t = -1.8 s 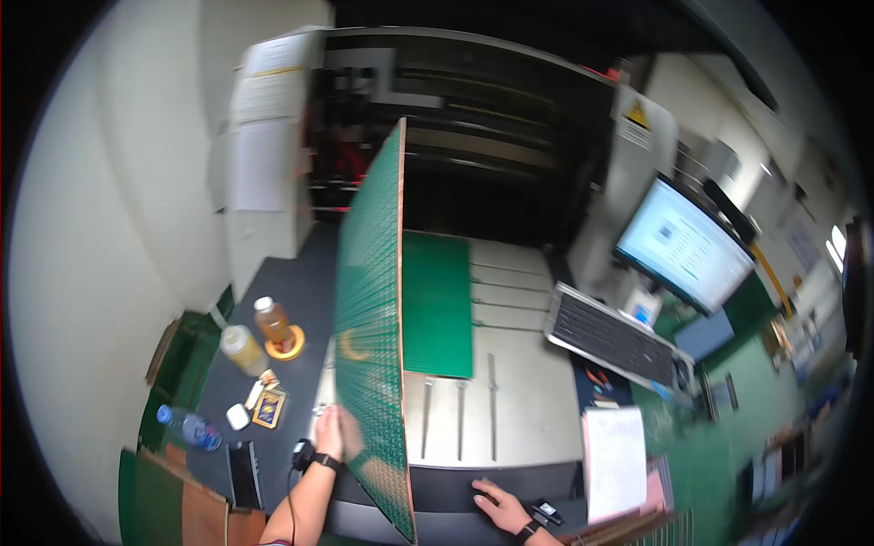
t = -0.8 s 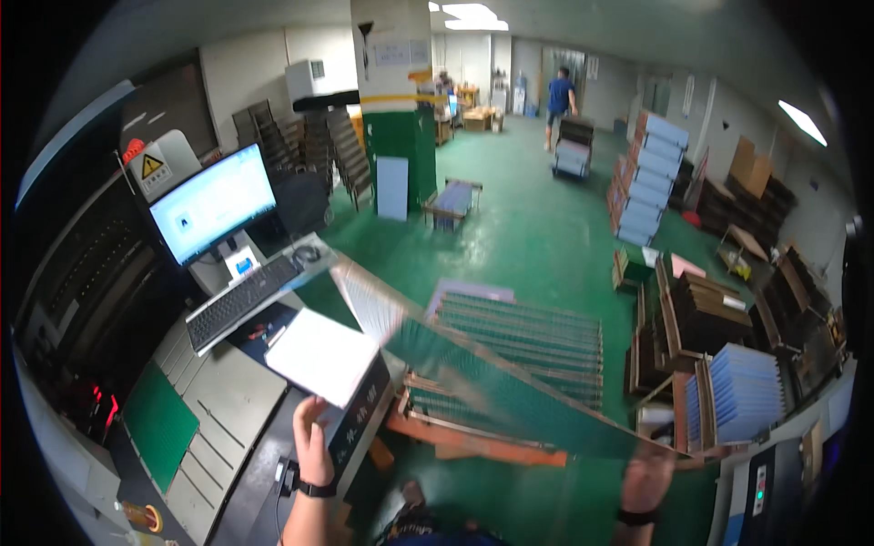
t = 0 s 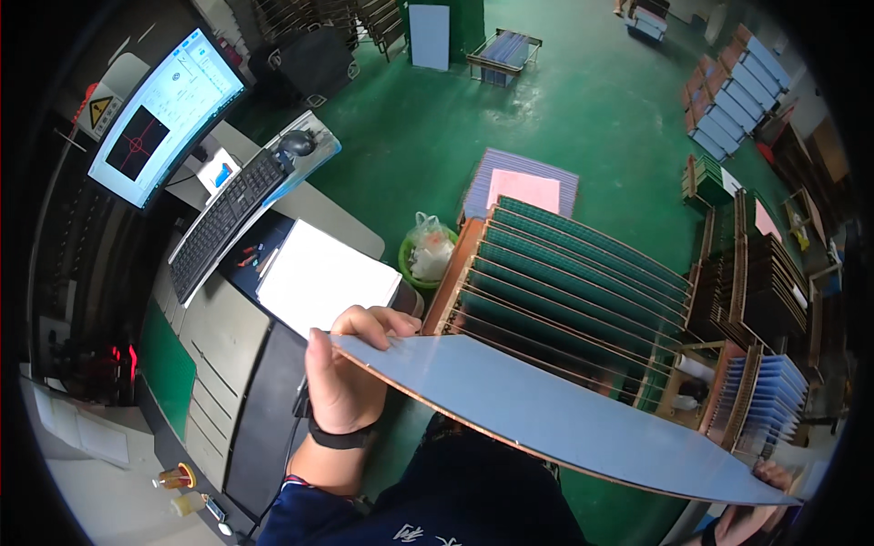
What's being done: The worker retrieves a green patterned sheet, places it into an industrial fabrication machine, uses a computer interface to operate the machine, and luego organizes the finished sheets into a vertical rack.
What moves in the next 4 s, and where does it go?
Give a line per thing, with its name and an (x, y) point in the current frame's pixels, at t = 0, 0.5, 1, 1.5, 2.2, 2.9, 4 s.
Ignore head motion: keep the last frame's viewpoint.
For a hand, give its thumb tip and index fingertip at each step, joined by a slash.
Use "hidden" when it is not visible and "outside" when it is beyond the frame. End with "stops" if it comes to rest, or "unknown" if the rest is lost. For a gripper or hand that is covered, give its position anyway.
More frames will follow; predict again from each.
green patterned sheet: (553, 416) (529, 368) (594, 364) (571, 374) (544, 390) (579, 438) hidden
left hand: (297, 326)/(379, 351) (392, 305)/(415, 319) (365, 300)/(391, 321) (424, 323)/(426, 317) (427, 330)/(427, 329) (625, 492)/(626, 484) (660, 510)/(656, 503)
right hand: (772, 489)/(770, 482) (686, 427)/(686, 418) (729, 434)/(689, 412) (682, 424)/(667, 413) (655, 418)/(650, 413) outside outside

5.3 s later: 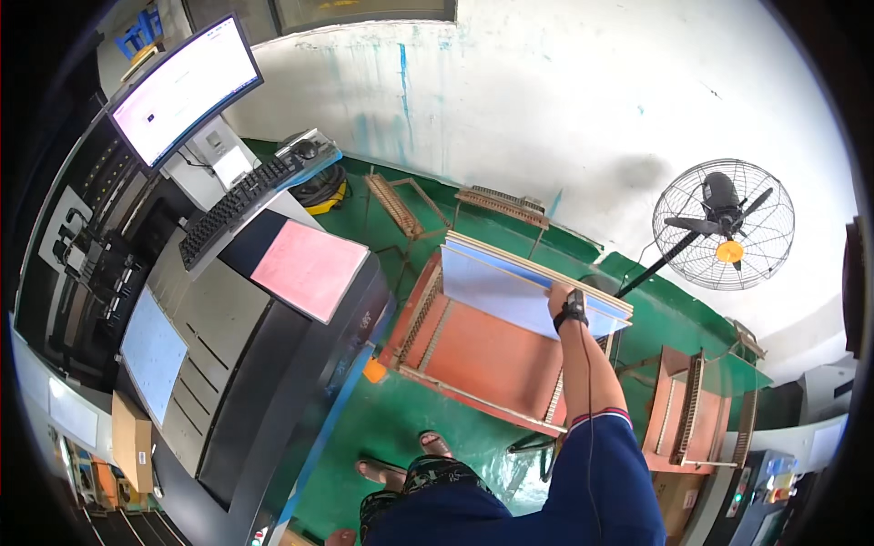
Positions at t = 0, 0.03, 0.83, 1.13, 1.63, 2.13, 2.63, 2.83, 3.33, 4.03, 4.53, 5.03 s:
light blue sheet: (516, 293) (516, 294) (319, 518) (246, 531) (211, 513) (206, 456) (215, 462) (278, 469) (203, 404) (180, 322) (185, 280) (194, 278)
left hand: (349, 532)/(346, 530) (349, 531)/(346, 530) outside outside outside outside (221, 543)/(232, 541) (255, 538)/outside (193, 487)/(203, 490) (137, 414)/(151, 401) (169, 430)/(175, 433) (166, 423)/(171, 428)
right hand: (547, 288)/(555, 288) (547, 285)/(556, 285) (274, 512)/(267, 508) (313, 518)/(299, 500) (335, 515)/(333, 510) (324, 433)/(322, 442) (316, 387)/(313, 381) (325, 316)/(315, 332) (294, 297)/(285, 313) (232, 325)/(228, 344) (237, 326)/(231, 343) (238, 331)/(232, 349)

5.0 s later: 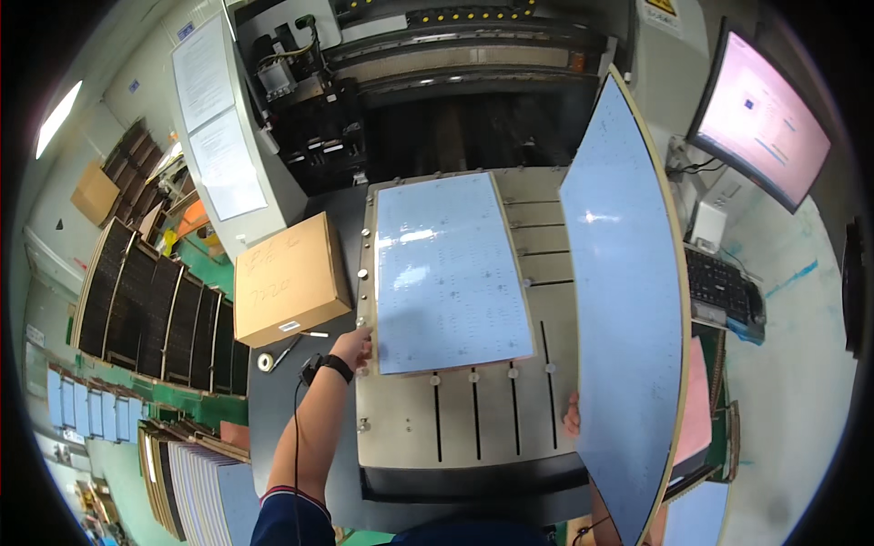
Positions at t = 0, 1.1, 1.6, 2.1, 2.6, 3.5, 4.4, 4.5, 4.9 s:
light blue sheet: (625, 307) (462, 258) (468, 177) stops
light blue sheet: (448, 273) (218, 419) (239, 400) (336, 393) (380, 438) outside outside outside (247, 540)
left hand: (369, 328)/(369, 339) (301, 472)/(327, 460) (300, 471)/(323, 457) (330, 473)/(345, 469) outside outside outside outside outside
right hand: (598, 400)/(571, 403) (517, 328)/(530, 311) (516, 348)/(521, 323) (506, 510)/(503, 474) (564, 520)/(543, 505) outside (162, 498)/(186, 503) (165, 491)/(189, 497) (211, 459)/(216, 454)

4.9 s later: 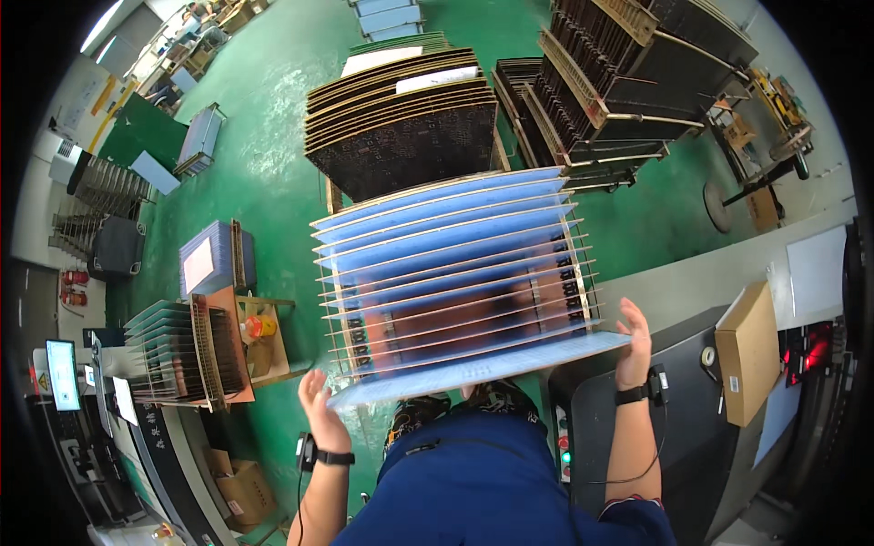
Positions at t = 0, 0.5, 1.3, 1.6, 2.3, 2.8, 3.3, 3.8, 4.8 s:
light blue sheet: (478, 369) (474, 368) (498, 357) (494, 366) (480, 344) hidden hidden hidden hidden
left hand: (322, 396)/(311, 376) (350, 385)/(351, 375) (356, 374)/(355, 366) (362, 383)/(354, 364) (358, 395)/(350, 383) (355, 488)/(357, 485) (359, 519)/(364, 518) (296, 521)/(304, 519) outside
right hand: (637, 331)/(624, 314) (575, 369)/(569, 367) (547, 355)/(549, 362) (548, 353)/(548, 349) (553, 336)/(542, 332) (432, 383)/(437, 387) (300, 428)/(302, 423) (238, 422)/(242, 417) (236, 488)/(237, 486)

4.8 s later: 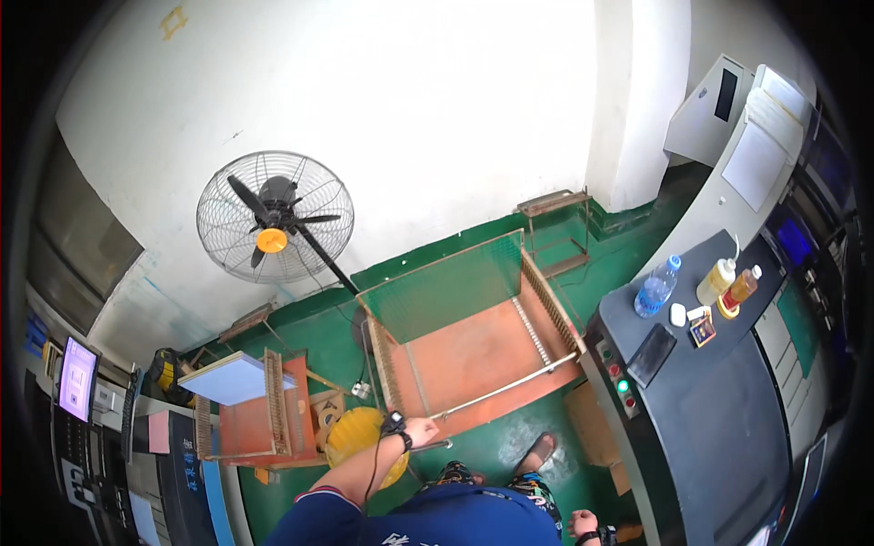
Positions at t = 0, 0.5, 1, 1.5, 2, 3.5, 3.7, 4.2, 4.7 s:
green patterned sheet: (798, 328) (798, 328) (798, 328) (798, 328) (798, 328) (798, 328) (798, 328) (798, 328) (788, 367)
green patterned sheet: (444, 287) (452, 281) (456, 262) (543, 270) (659, 468) hidden hidden (771, 499) (786, 496)
left hand: (438, 430)/(435, 430) (434, 298)/(428, 292) (424, 253)/(416, 257) (448, 186)/(444, 196) outside/(683, 537) (712, 409)/(707, 410) (734, 367)/(730, 367) (750, 335)/(744, 341) (750, 330)/(738, 336)
right hand: (572, 512)/(571, 514) (597, 473)/(596, 474) (562, 535)/(559, 534) (602, 513)/(606, 510) outside outside/(719, 542) outside/(713, 544) outside outside

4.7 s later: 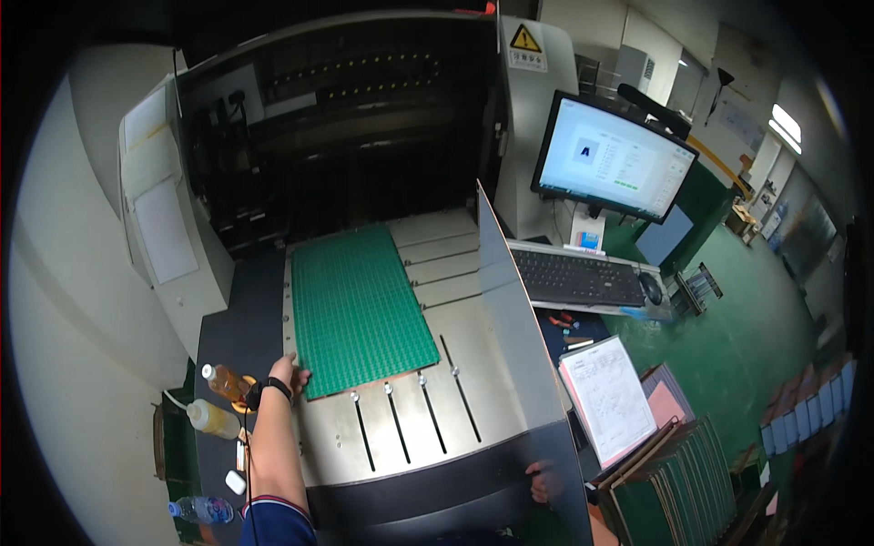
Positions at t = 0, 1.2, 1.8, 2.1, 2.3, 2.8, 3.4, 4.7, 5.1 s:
green patterned sheet: (358, 311) (336, 347) (267, 351) (265, 356) (264, 363) (291, 352) (586, 395) (761, 510) (733, 501)
green patterned sheet: (526, 355) (462, 337) (346, 311) (345, 312) (344, 311) (355, 296) (355, 296) (355, 296) hidden
left hand: (296, 352)/(301, 364) (297, 426)/(314, 426) (303, 454)/(321, 454) (301, 452)/(318, 454) (297, 450)/(316, 453) (302, 444)/(316, 440) (438, 473)/(454, 464) (735, 454)/(727, 472) (690, 437)/(687, 450)
right hand: (548, 460)/(531, 472) (528, 414)/(516, 424) (419, 375)/(425, 353) (422, 377)/(422, 354) (424, 377)/(423, 352) (499, 496)/(496, 480) outside/(602, 544) unknown

